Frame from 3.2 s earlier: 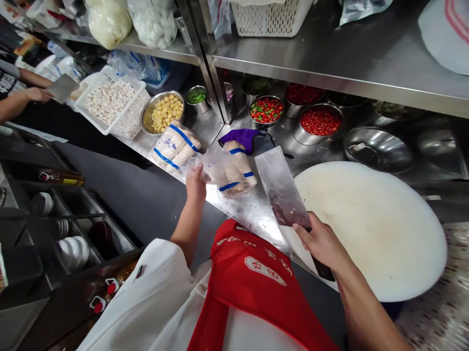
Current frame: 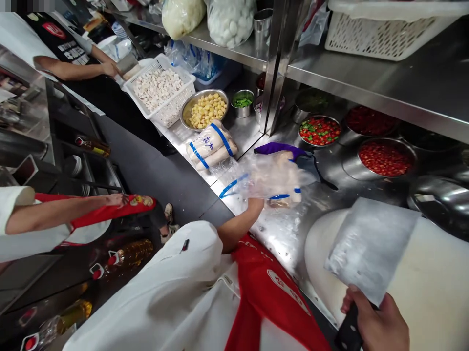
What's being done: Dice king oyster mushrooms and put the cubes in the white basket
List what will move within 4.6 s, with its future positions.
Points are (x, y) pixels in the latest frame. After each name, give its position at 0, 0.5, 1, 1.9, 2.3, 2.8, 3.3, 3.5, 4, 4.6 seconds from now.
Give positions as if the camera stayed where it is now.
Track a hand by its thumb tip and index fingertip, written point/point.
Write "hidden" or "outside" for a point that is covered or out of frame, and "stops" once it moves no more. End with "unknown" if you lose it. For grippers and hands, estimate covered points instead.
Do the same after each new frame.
steel cleaver with black handle: (370, 252) (331, 250) (298, 249) (290, 253) (249, 192) (228, 170) (234, 179) (235, 189) (220, 205) (251, 207)
blue-striped bag of king oyster mushrooms: (210, 147) (210, 144) (213, 148) (217, 148) (225, 169) (216, 165) (219, 164) (218, 161) (220, 162) (234, 155)

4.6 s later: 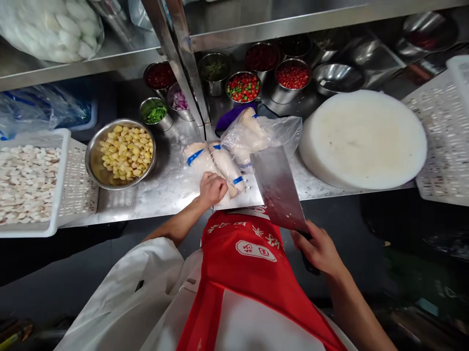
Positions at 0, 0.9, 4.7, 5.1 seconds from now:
steel cleaver with black handle: (279, 190) (397, 136) (385, 124) (394, 132)
blue-striped bag of king oyster mushrooms: (253, 137) (265, 137) (279, 135) (279, 135)
blue-striped bag of king oyster mushrooms: (213, 167) (190, 163) stops
left hand: (224, 181)/(223, 185) (277, 152)/(266, 139) unknown
right hand: (293, 231)/(292, 233) (388, 171)/(386, 157) (373, 168)/(374, 150) unknown

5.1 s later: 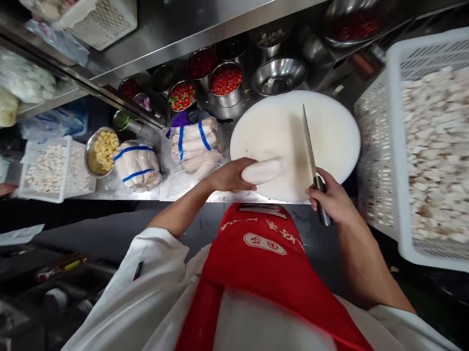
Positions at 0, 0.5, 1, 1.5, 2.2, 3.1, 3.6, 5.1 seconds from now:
steel cleaver with black handle: (301, 144) (312, 156) (292, 159) (299, 164) (294, 164) (287, 164) (290, 166) (278, 168)
king oyster mushroom: (263, 172) (282, 157) (272, 163) (280, 164) (280, 166) (282, 162) stops
left hand: (254, 192)/(259, 172) (274, 170)/(278, 159) (273, 174)/(266, 161) (277, 177)/(277, 164) (280, 174)/(272, 163) (278, 176)/(270, 164) (278, 175)/(270, 163) (274, 171)/(268, 163)

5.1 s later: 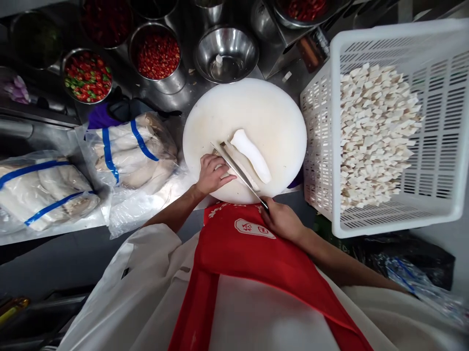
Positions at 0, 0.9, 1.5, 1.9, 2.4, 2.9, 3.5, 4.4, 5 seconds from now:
steel cleaver with black handle: (239, 173) (297, 163) (248, 171) (240, 178) (236, 171) (231, 172) (234, 180) (237, 188) (241, 187)
king oyster mushroom: (239, 165) (252, 162) (236, 177) (235, 181) (234, 180) (236, 172) (237, 172) (254, 160) (249, 159)
left hand: (235, 178)/(228, 169) (237, 166)/(252, 158) (224, 179)/(221, 166) (234, 184)/(228, 172) (232, 187)/(226, 174) (232, 187)/(226, 175) (229, 188)/(225, 178) (242, 175)/(243, 172) (253, 145)/(254, 143)
right hand: (264, 210)/(260, 199) (301, 214)/(295, 202) (272, 208)/(264, 195) (268, 214)/(262, 205) (257, 206)/(254, 200) (255, 205)/(252, 199) (257, 214)/(251, 205) (262, 216)/(247, 198) (269, 215)/(253, 200)

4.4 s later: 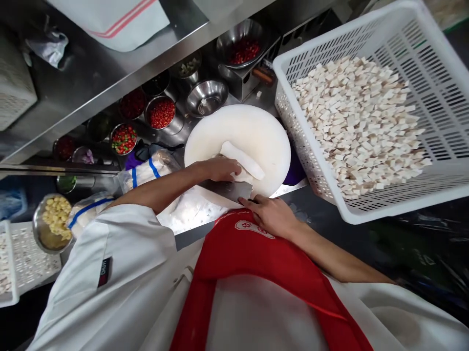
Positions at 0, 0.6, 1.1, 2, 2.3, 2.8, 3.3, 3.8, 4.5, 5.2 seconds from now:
steel cleaver with black handle: (229, 190) (233, 189) (234, 170) (227, 185) (224, 174) (273, 153) (267, 153) (234, 147) (232, 149) (223, 149)
king oyster mushroom: (240, 165) (239, 165) (228, 175) (231, 171) (231, 170) (236, 165) (224, 158) (222, 162) (217, 165) (214, 167)
left hand: (233, 179)/(234, 177) (238, 153)/(239, 152) (225, 196)/(222, 183) (224, 192)/(221, 189) (223, 192)/(222, 188) (228, 181)/(250, 163) (230, 171)/(217, 149) (226, 177)/(214, 155) (222, 171)/(211, 156) (215, 170)/(206, 156)
right hand: (256, 212)/(240, 198) (264, 211)/(246, 199) (259, 196)/(255, 190) (252, 213)/(251, 210) (248, 205)/(245, 198) (284, 204)/(281, 186) (284, 189)/(279, 178) (259, 173)/(260, 169) (251, 180)/(254, 177) (245, 178)/(248, 175)

